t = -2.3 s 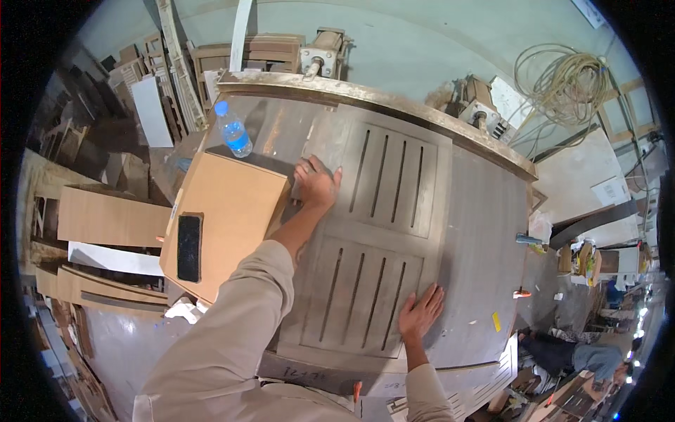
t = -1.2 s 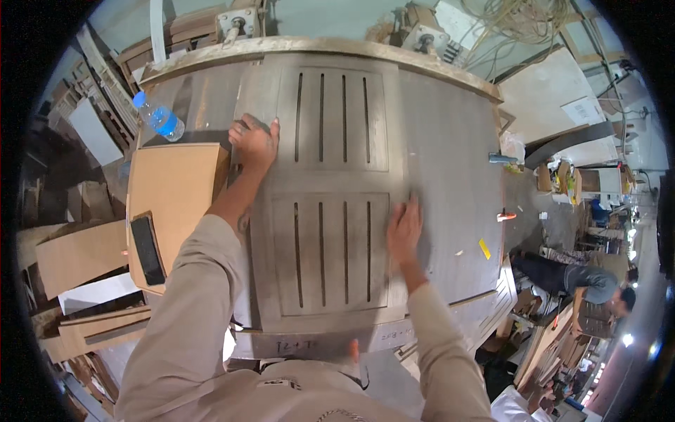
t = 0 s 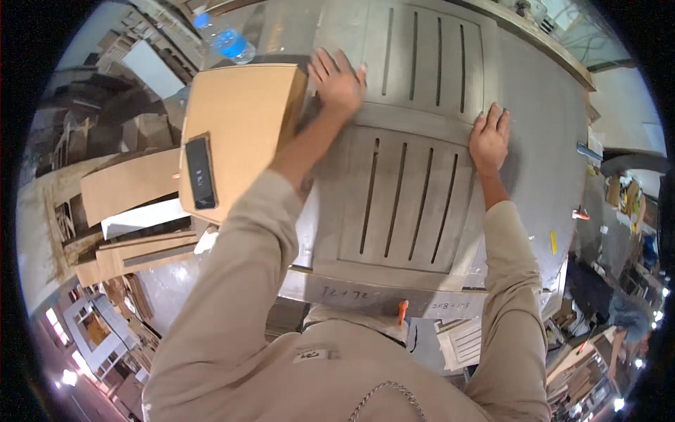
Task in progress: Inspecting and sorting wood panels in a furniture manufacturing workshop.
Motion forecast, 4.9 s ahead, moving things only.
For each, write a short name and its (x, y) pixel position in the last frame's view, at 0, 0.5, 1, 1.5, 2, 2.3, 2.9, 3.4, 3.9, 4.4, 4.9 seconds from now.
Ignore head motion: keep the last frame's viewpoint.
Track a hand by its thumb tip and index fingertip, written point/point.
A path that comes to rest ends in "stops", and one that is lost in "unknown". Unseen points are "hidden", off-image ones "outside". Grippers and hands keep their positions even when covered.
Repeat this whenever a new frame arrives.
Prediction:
slotted wooden door panel: (409, 124) (429, 169) (387, 327) (349, 367) (367, 376) (389, 382) outside outside (261, 412) (270, 400) (284, 370)
left hand: (364, 73)/(334, 54) (340, 243)/(311, 231) (306, 311)/(299, 314) outside/(291, 406) (376, 216)/(376, 219) (386, 221)/(380, 225) (399, 318)/(408, 294) (320, 383)/(315, 365) (305, 378)/(307, 365) (296, 353)/(310, 342) (332, 347)/(332, 337)
right hand: (484, 117)/(498, 106) (457, 222)/(478, 209) (437, 281)/(457, 270) (355, 303)/(361, 291) outside/(445, 387) (426, 416)/(449, 393) outside (241, 365)/(238, 357) (233, 349)/(232, 341) (240, 331)/(240, 328) (248, 330)/(247, 328)

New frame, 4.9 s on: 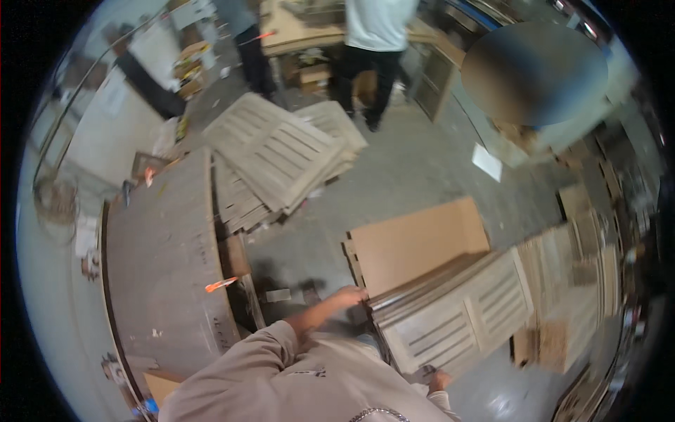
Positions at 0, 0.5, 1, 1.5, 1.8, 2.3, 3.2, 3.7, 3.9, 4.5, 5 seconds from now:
slotted wooden door panel: (462, 314) (491, 282) hidden hidden hidden hidden hidden hidden hidden hidden hidden
slotted wooden door panel: (272, 148) (272, 148) (266, 147) (261, 124) (238, 133) (159, 272) (160, 303) (161, 307) stops
left hand: (369, 293)/(365, 296) (284, 228)/(288, 236) (290, 193)/(288, 212) (277, 164)/(282, 178) (239, 148)/(241, 158) (193, 317)/(201, 312) (191, 336)/(183, 346) (194, 338)/(185, 348) (174, 341)/(167, 354) (147, 346)/(147, 362) (147, 346)/(148, 363)
right hand: (433, 370)/(434, 371) (380, 246)/(394, 241) (335, 160)/(343, 153) (332, 122)/(340, 132) (310, 131)/(314, 144) (205, 205)/(221, 205) (186, 259)/(178, 242) (180, 264)/(174, 247) (173, 269)/(163, 252) (169, 272)/(160, 256) (168, 273)/(159, 257)

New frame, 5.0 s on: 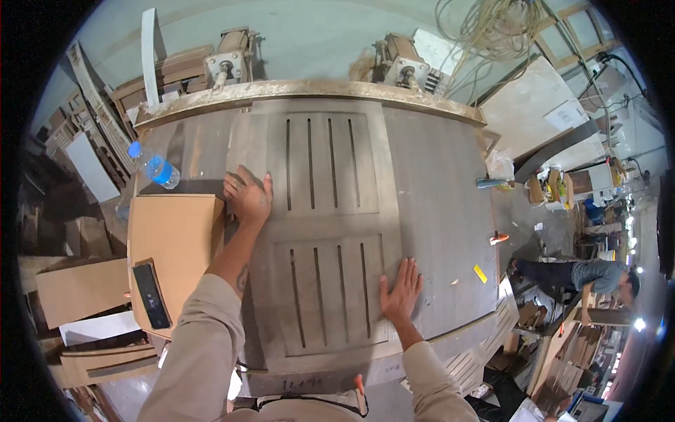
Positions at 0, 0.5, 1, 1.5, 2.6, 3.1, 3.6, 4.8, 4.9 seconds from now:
slotted wooden door panel: (325, 227) (315, 230) (340, 240) (352, 288) outside outside outside (319, 414) (321, 414)
left hand: (268, 177)/(238, 168) (267, 177)/(238, 168) (266, 176)/(238, 167) (278, 252)/(251, 233) outside outside outside outside outside
right hand: (385, 278)/(408, 261) (385, 278)/(408, 261) (385, 277)/(407, 260) (386, 272)/(407, 255) (337, 381)/(337, 374) (314, 391)/(308, 385) (306, 381)/(304, 375) (326, 403)/(321, 397) outside

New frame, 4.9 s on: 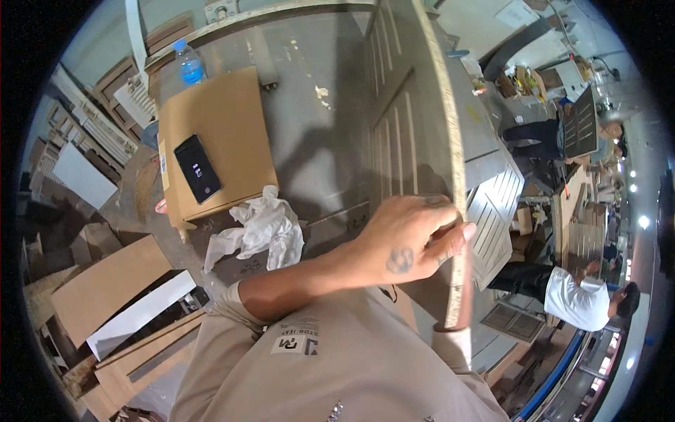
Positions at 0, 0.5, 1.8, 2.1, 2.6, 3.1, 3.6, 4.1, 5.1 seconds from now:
slotted wooden door panel: (417, 132) (454, 147) outside outside (360, 406) (409, 414) hidden hidden hidden
slotted wooden door panel: (580, 124) (580, 124) (580, 124) (580, 124) (580, 124) (580, 124) (580, 124) (500, 193) (511, 197)
left hand: (470, 236)/(445, 241) (380, 172)/(376, 181) (374, 387)/(365, 370) (369, 383)/(366, 368) (384, 289)/(372, 283) (424, 254)/(412, 258) (462, 211)/(452, 201) (442, 231)/(434, 229) (486, 200)/(474, 204)
right hand: (451, 217)/(438, 207) (501, 180)/(499, 171) (295, 411)/(283, 402) (301, 399)/(290, 396) (301, 383)/(299, 386) (424, 309)/(421, 311) (488, 264)/(490, 270) (495, 256)/(498, 258) (513, 250)/(504, 256)

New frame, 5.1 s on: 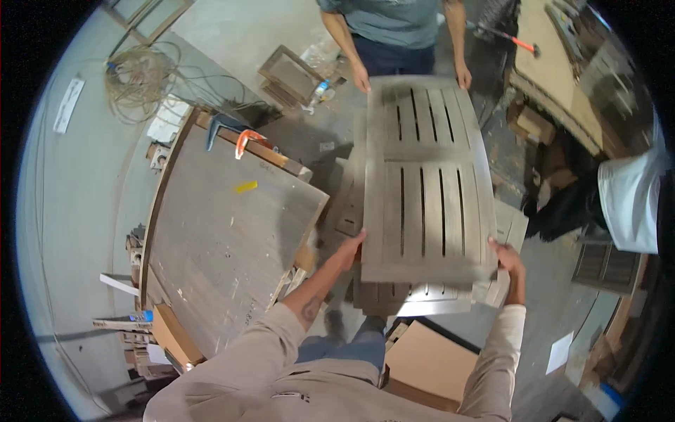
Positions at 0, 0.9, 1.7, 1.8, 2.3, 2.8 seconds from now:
slotted wooden door panel: (424, 169) (119, 357) (149, 302) (156, 299) (157, 305) (142, 306)
left hand: (367, 228)/(371, 236) (248, 328)/(257, 321) (201, 316)/(201, 317) (197, 311)/(190, 311) (204, 312)/(194, 309) (207, 314)/(197, 310)
right hand: (491, 236)/(493, 243) (392, 301)/(396, 302) (216, 251)/(227, 239) (221, 255)/(225, 236) (232, 272)/(225, 250) (235, 269)/(232, 250)

